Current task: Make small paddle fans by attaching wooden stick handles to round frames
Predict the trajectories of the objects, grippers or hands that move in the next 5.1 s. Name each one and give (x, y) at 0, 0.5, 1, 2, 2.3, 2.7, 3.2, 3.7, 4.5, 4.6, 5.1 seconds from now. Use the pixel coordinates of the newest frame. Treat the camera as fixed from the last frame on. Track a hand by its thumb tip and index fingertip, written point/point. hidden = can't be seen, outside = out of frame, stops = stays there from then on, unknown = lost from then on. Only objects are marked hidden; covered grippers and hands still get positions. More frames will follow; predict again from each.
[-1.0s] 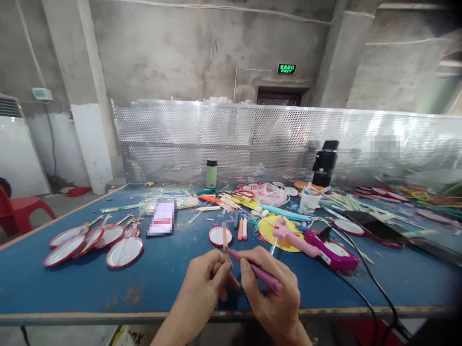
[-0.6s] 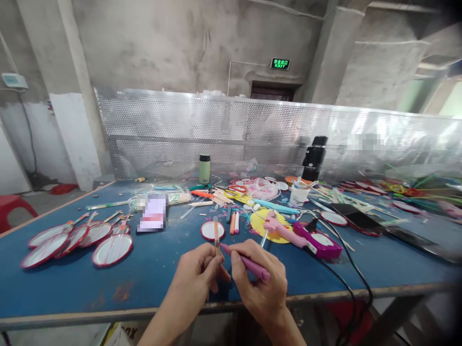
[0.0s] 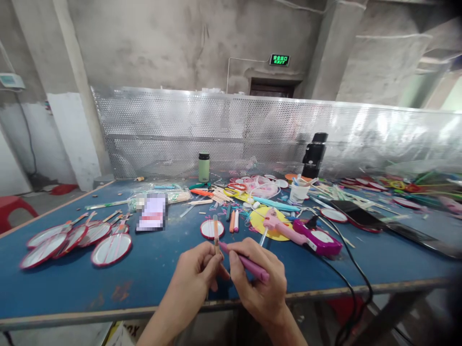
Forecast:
right hand: (232, 256)/(225, 253) (237, 252)/(229, 251) (239, 251)/(231, 257) (240, 251)/(231, 258) (239, 253)/(231, 261) (238, 250)/(232, 260) (238, 250)/(231, 259) (237, 252)/(231, 260) stops

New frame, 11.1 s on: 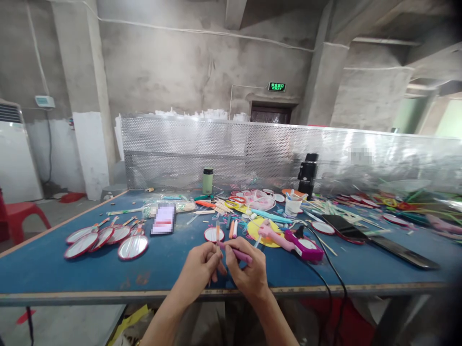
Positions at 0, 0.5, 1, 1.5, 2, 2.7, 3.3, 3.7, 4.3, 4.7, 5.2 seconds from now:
pink marker pen: (235, 252) (254, 248) (242, 250) (236, 253) (237, 252) (244, 252) (243, 254) (240, 255) stops
right hand: (229, 248)/(223, 251) (248, 241)/(241, 240) (235, 246)/(227, 248) (230, 248)/(223, 252) (230, 248)/(224, 251) (238, 246)/(231, 250) (237, 247)/(232, 253) (234, 248)/(228, 255) (231, 249)/(226, 256) (232, 247)/(226, 253) (233, 246)/(226, 250)

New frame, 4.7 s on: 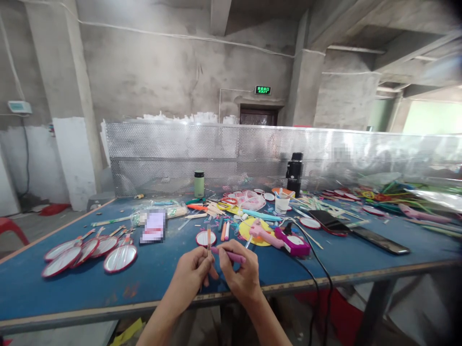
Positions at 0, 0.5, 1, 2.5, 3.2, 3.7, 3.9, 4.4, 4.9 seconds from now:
pink marker pen: (228, 255) (229, 253) (228, 252) (226, 255) (226, 255) (229, 254) (226, 254) (236, 248) (236, 248)
right hand: (221, 250)/(215, 256) (222, 248)/(215, 252) (223, 247)/(218, 255) (220, 251)/(215, 255) (218, 250)/(213, 252) (222, 249)/(215, 252) (221, 250)/(216, 255) (232, 242)/(226, 248) (231, 241)/(226, 249)

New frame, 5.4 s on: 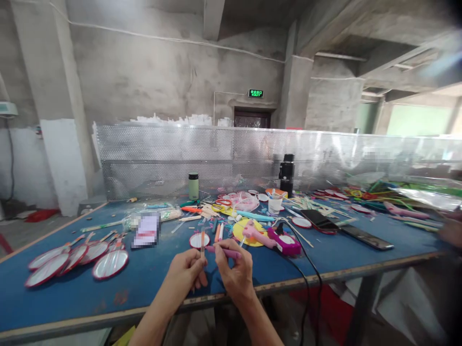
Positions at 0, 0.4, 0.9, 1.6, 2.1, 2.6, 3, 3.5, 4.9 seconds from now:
right hand: (219, 245)/(213, 252) (213, 247)/(208, 254) stops

